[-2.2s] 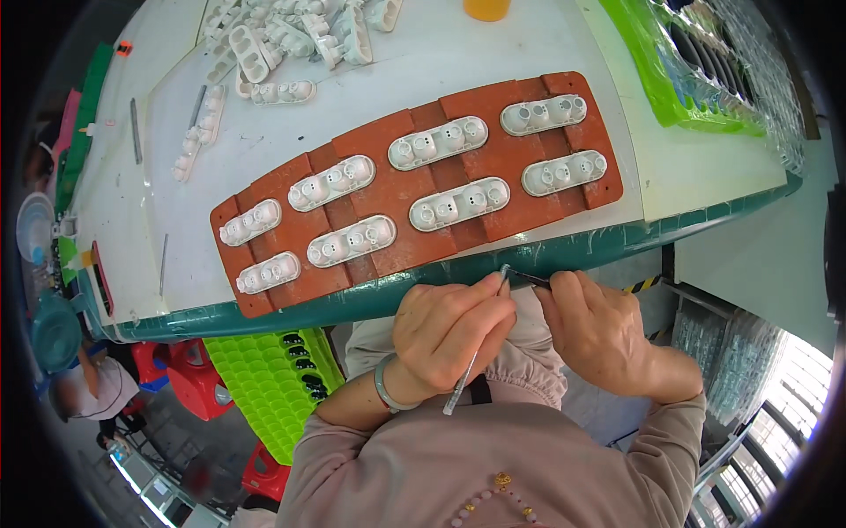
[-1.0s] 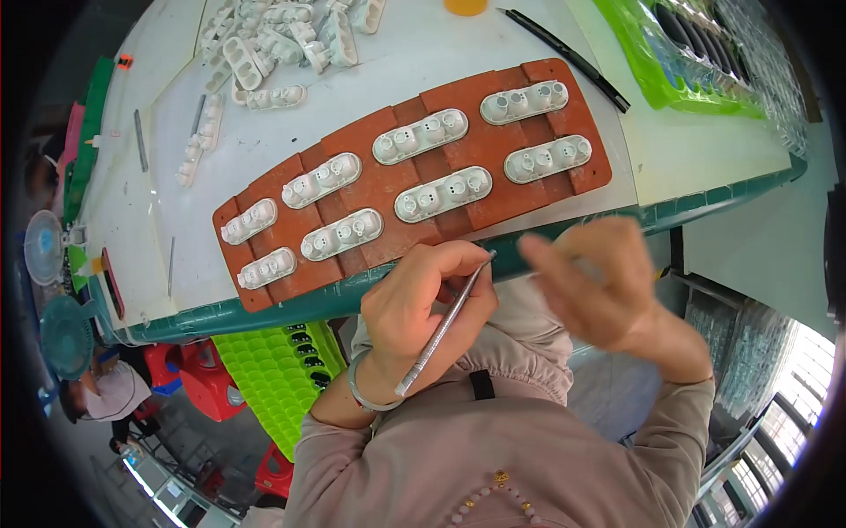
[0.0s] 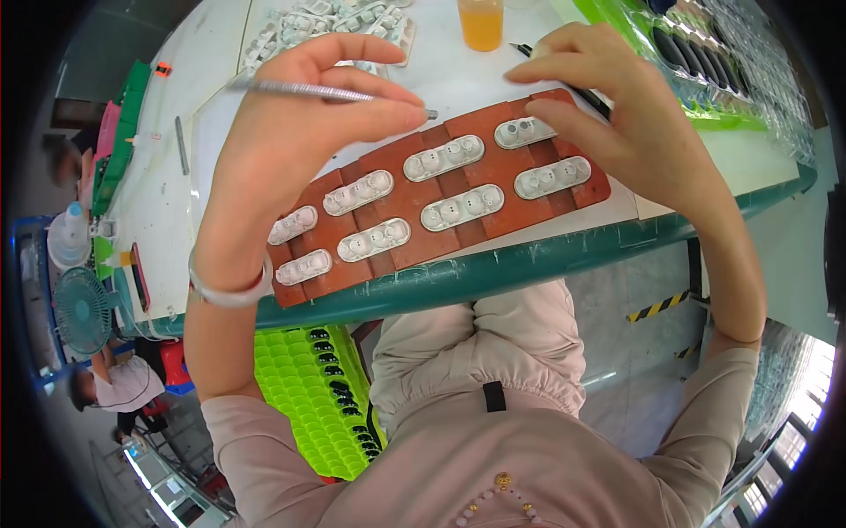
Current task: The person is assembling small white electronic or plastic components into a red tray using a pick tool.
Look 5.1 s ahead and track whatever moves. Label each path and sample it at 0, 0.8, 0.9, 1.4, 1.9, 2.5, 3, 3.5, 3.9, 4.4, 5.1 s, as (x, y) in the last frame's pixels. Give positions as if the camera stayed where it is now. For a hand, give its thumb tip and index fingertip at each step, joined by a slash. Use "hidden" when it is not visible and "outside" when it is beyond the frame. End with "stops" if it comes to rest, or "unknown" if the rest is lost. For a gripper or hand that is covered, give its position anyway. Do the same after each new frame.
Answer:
silver metal pick tool: (330, 94) (419, 80) (420, 81) (446, 88) (434, 113) (417, 94) (421, 111) (373, 91) (367, 106) (376, 124) (370, 117)
left hand: (408, 116)/(398, 61) (441, 130)/(442, 87) (444, 133)/(444, 90) (465, 135)/(466, 108) (450, 147)/(444, 116) (443, 122)/(437, 98) (443, 170)/(432, 147) (375, 110)/(373, 82) (401, 147)/(397, 123) (411, 175)/(394, 158) (409, 143)/(394, 125)
right hand: (551, 99)/(529, 70) (486, 132)/(481, 130) (495, 137)/(486, 136) (492, 132)/(487, 135) (479, 122)/(489, 133) (480, 136)/(462, 129) (476, 127)/(498, 130) (458, 142)/(433, 126) (460, 133)/(478, 138) (445, 143)/(470, 139) (442, 137)/(455, 137)

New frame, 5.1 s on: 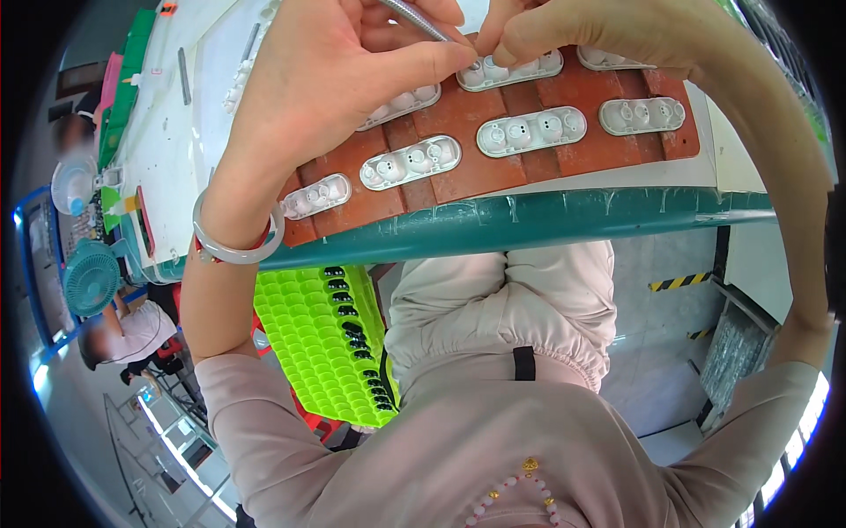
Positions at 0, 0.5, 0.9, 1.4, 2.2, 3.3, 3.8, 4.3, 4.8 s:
silver metal pick tool: (411, 13) (399, 12) (372, 16) (339, 17) (290, 23) (333, 65) (326, 87) (316, 107) (264, 58)
left hand: (462, 49)/(442, 26) (476, 82)/(463, 46) (448, 72)/(433, 49) unknown
right hand: (503, 49)/(514, 55) (502, 55)/(521, 59) (495, 59)/(513, 63) (496, 62)/(515, 64) (482, 58)/(507, 65) (499, 64)/(493, 64) (453, 81)/(455, 75) (442, 78)/(448, 80) (444, 83)/(464, 80)

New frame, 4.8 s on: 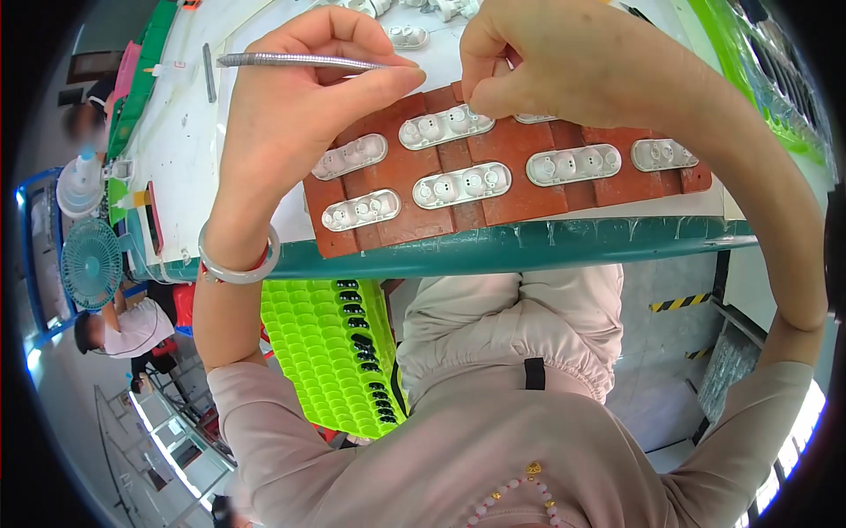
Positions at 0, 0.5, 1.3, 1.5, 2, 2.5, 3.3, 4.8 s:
silver metal pick tool: (317, 61) (366, 79) (363, 87) (361, 85) (307, 48) (319, 71) (290, 87) (325, 90)
left hand: (400, 83)/(382, 62) (455, 109)/(439, 81) (437, 118)/(429, 109) (431, 121)/(423, 112) (368, 71)/(359, 47) (378, 104)/(371, 72) (350, 107)/(339, 78) (397, 124)/(388, 91)
right hand: (496, 109)/(509, 106) (495, 97)/(494, 90) (481, 96)/(482, 98) (491, 103)/(502, 108) (474, 95)/(496, 95) (478, 98)/(496, 79) (511, 117)/(494, 85) (768, 294)/(771, 290)

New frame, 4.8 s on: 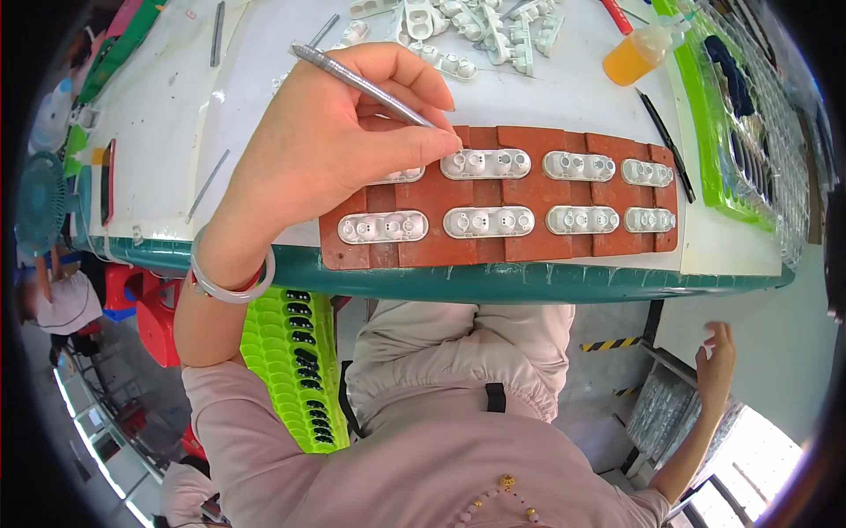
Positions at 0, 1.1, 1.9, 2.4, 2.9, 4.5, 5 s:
silver metal pick tool: (373, 91) (407, 91) (420, 108) (434, 126) (439, 123) (324, 105) (350, 101)
left hand: (438, 148)/(436, 114) (456, 149)/(455, 121) (429, 105)/(418, 74) (458, 195)/(454, 158) (482, 203)/(469, 170) (374, 146)/(370, 119) (392, 142)/(389, 113)
right hand: (706, 334)/(709, 331) (503, 160)/(498, 148) (497, 145)/(494, 141) (474, 138)/(471, 142) (480, 139)/(488, 139) (457, 136)/(446, 127) (476, 139)/(474, 144)

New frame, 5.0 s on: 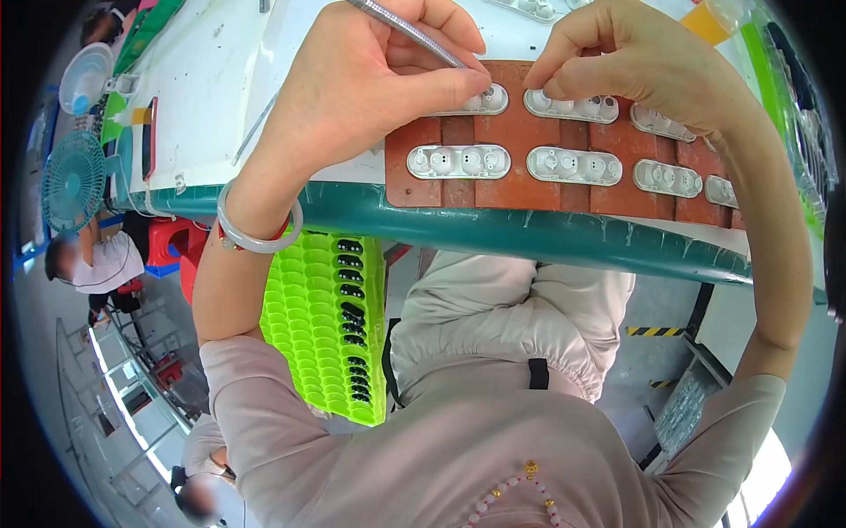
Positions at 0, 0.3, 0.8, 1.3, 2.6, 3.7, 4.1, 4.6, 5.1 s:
silver metal pick tool: (415, 34) (410, 35) (389, 46) (375, 26) (401, 43) (355, 44) (347, 51) (339, 65) (342, 70)
left hand: (461, 79)/(458, 49) (465, 89)/(458, 62) (445, 92)/(440, 70) (433, 66)/(421, 44) (443, 84)/(439, 60) (412, 86)/(409, 74) (404, 91)/(400, 76) (409, 94)/(399, 82) (417, 97)/(409, 85)
right hand: (552, 82)/(548, 91) (550, 84)/(539, 87) (505, 80)/(500, 82) (496, 79)/(512, 91) (480, 78)/(497, 85) (468, 78)/(478, 82) (473, 73)/(444, 57) (453, 78)/(457, 80) (457, 78)/(456, 80)

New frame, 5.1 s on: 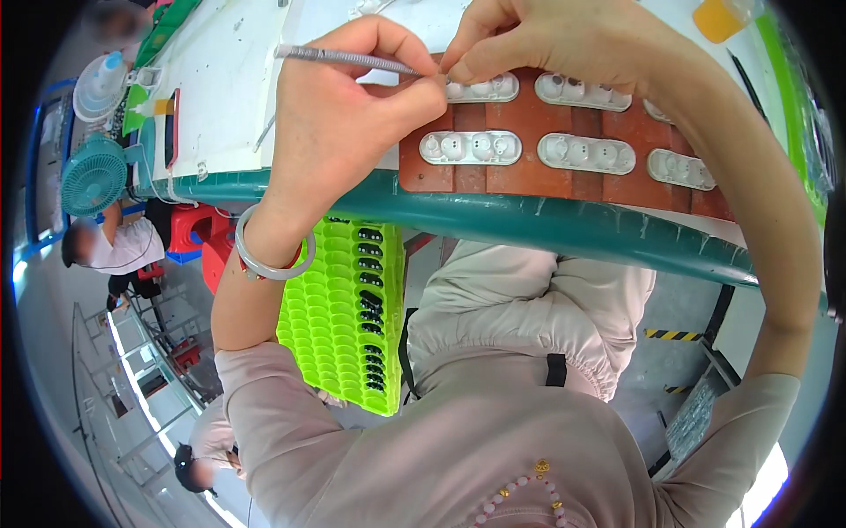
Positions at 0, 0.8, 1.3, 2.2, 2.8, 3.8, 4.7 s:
silver metal pick tool: (354, 59) (346, 207) (527, 296) (609, 301) (664, 250) hidden (279, 409)
black pen-shaped craft knife: (748, 86) (771, 124) (766, 204) (659, 267) (677, 271) hidden hidden
bunch of black plastic parts: hidden hidden hidden hidden hidden (244, 439) (267, 416)
left hand: (428, 85)/(420, 73) (384, 180)/(370, 172) (559, 261)/(562, 252) (618, 279)/(648, 283) (650, 274)/(666, 270) (349, 310)/(367, 298) (277, 417)/(264, 405)
right hand: (467, 66)/(468, 69) (767, 105)/(767, 94) (761, 225)/(759, 203) (656, 279)/(680, 294) (687, 295)/(705, 294) (711, 217)/(695, 159) (532, 376)/(507, 326)

